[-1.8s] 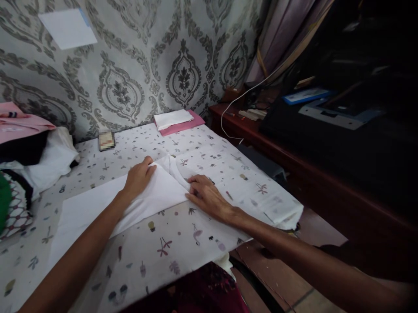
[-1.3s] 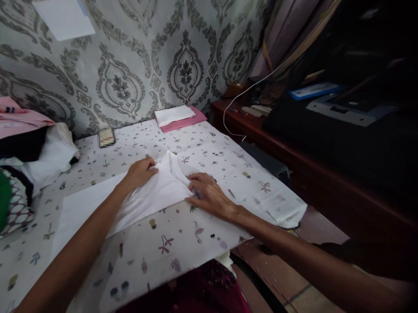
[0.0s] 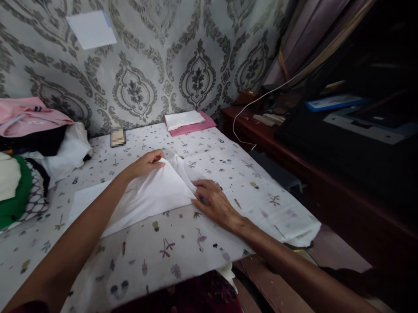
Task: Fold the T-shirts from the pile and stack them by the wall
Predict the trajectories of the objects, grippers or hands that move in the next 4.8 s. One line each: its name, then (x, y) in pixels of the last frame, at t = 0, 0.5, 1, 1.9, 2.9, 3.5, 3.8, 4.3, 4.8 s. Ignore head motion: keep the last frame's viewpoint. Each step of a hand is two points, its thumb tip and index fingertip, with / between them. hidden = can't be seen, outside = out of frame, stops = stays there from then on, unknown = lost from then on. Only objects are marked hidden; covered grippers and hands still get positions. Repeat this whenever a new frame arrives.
plain white T-shirt: (142, 197) (141, 196) (133, 199) (125, 200) (140, 195) (138, 194) (152, 188) (157, 185) (152, 183)
left hand: (164, 166)/(163, 164) (163, 162)/(162, 166) (96, 210)/(96, 211) (112, 226)/(113, 202) (81, 194)/(75, 195) (81, 179)/(84, 169) (132, 174)/(130, 174) (134, 173)/(133, 174) (131, 196)/(132, 184)
right hand: (194, 200)/(198, 203) (190, 194)/(185, 190) (154, 174)/(150, 175) (143, 193)/(138, 187) (59, 266)/(68, 250) (88, 225)/(82, 223) (130, 221)/(126, 215) (136, 210)/(134, 195) (143, 203)/(141, 190)

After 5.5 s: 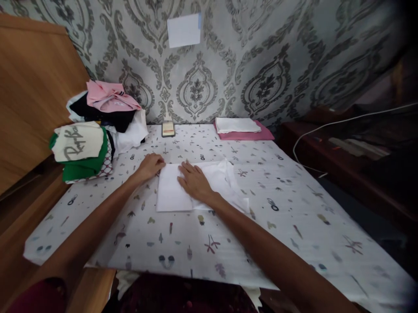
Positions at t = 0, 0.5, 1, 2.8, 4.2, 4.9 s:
plain white T-shirt: (199, 184) (201, 185) (200, 187) (212, 187) (220, 188) (223, 190)
left hand: (164, 164)/(164, 164) (167, 163)/(164, 163) (163, 198)/(160, 198) unknown
right hand: (179, 177)/(179, 167) (179, 177)/(179, 167) (180, 176)/(178, 168) (201, 165)/(192, 166) (225, 173)/(218, 164) (216, 175)/(217, 164)

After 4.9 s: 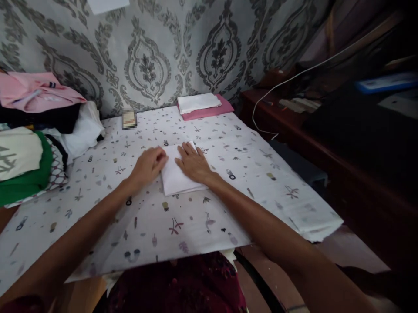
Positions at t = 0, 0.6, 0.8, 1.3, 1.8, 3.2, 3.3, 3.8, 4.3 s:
plain white T-shirt: (182, 172) (179, 170) (180, 169) (185, 171) (176, 165) (202, 97) (198, 99) stops
left hand: (167, 158)/(166, 160) (164, 194)/(170, 191) (163, 198)/(168, 193) (174, 183)/(169, 183) (161, 165)/(160, 163) (173, 111)/(175, 107) (156, 124)/(159, 119) (49, 162)/(38, 151) (7, 162)/(5, 155)
right hand: (176, 158)/(178, 147) (177, 159)/(179, 147) (177, 159)/(179, 147) (177, 152)/(176, 146) (190, 155)/(190, 153) (192, 108)/(188, 108) (192, 109)/(188, 108) (185, 157)/(179, 154) (178, 161)/(176, 158)

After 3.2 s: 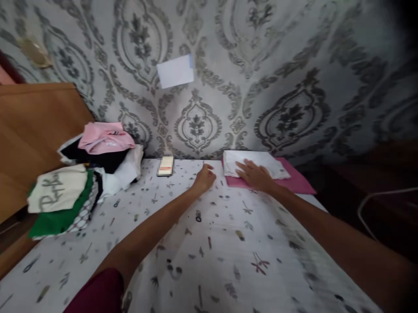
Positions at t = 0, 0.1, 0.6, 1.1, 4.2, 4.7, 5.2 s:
white T-shirt with black print: hidden hidden hidden hidden (136, 271) (193, 302) (189, 307)
thin white sheet: hidden hidden hidden hidden outside (43, 297) (33, 269)
bunch of cream, green and patterned shirts: (64, 200) (64, 200) (60, 195) (63, 195) (62, 220) stops
left hand: (214, 174)/(216, 169) (188, 189)/(194, 183) (75, 206)/(73, 191) (45, 201)/(51, 190) (107, 256)/(117, 241) (61, 251)/(71, 241) unknown
right hand: (239, 173)/(232, 170) (238, 175)/(233, 171) (218, 268)/(209, 251) (206, 272)/(203, 257) (127, 251)/(125, 245) (200, 286)/(197, 263) outside/(180, 292)

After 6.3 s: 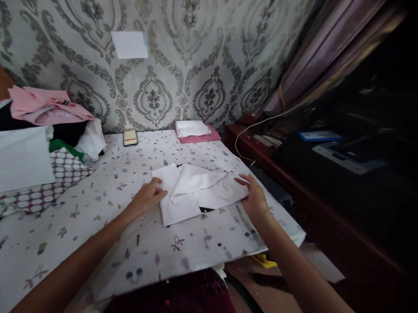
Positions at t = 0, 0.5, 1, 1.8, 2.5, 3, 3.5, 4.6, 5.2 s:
white T-shirt with black print: (196, 191) (183, 195) (184, 192) (166, 172) (159, 184) (159, 191) stops
left hand: (166, 191)/(163, 186) (153, 190)/(155, 189) (167, 194)/(162, 193) (118, 174)/(121, 172) (85, 210)/(100, 205) (117, 193)/(125, 190) (105, 152)/(107, 147) (155, 179)/(149, 168) (150, 212)/(150, 193)
right hand: (241, 172)/(238, 174) (194, 176)/(189, 178) (196, 167)/(203, 172) (187, 165)/(185, 158) (217, 198)/(210, 201) (193, 202)/(182, 198) (165, 146)/(159, 140) (173, 172)/(174, 162) (184, 205)/(180, 189)

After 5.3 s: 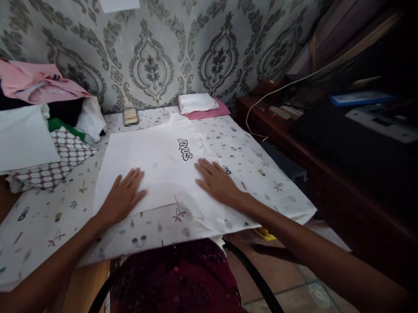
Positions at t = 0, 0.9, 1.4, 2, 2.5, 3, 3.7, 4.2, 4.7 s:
white T-shirt with black print: (159, 167) (160, 174) (160, 171) (160, 171) (158, 168) (156, 164) (158, 178) (160, 180) (163, 180)
left hand: (145, 191)/(146, 174) (193, 207)/(199, 200) (177, 203)/(182, 199) (118, 167)/(118, 159) (126, 132)/(127, 132) (115, 132)/(115, 134) (109, 143)/(113, 145) (110, 153)/(115, 155) (141, 140)/(141, 136)
right hand: (195, 181)/(192, 166) (226, 204)/(225, 210) (204, 193)/(204, 197) (202, 159)/(199, 159) (174, 117)/(175, 114) (182, 110)/(182, 109) (201, 146)/(194, 145) (203, 151)/(197, 153) (183, 135)/(181, 132)

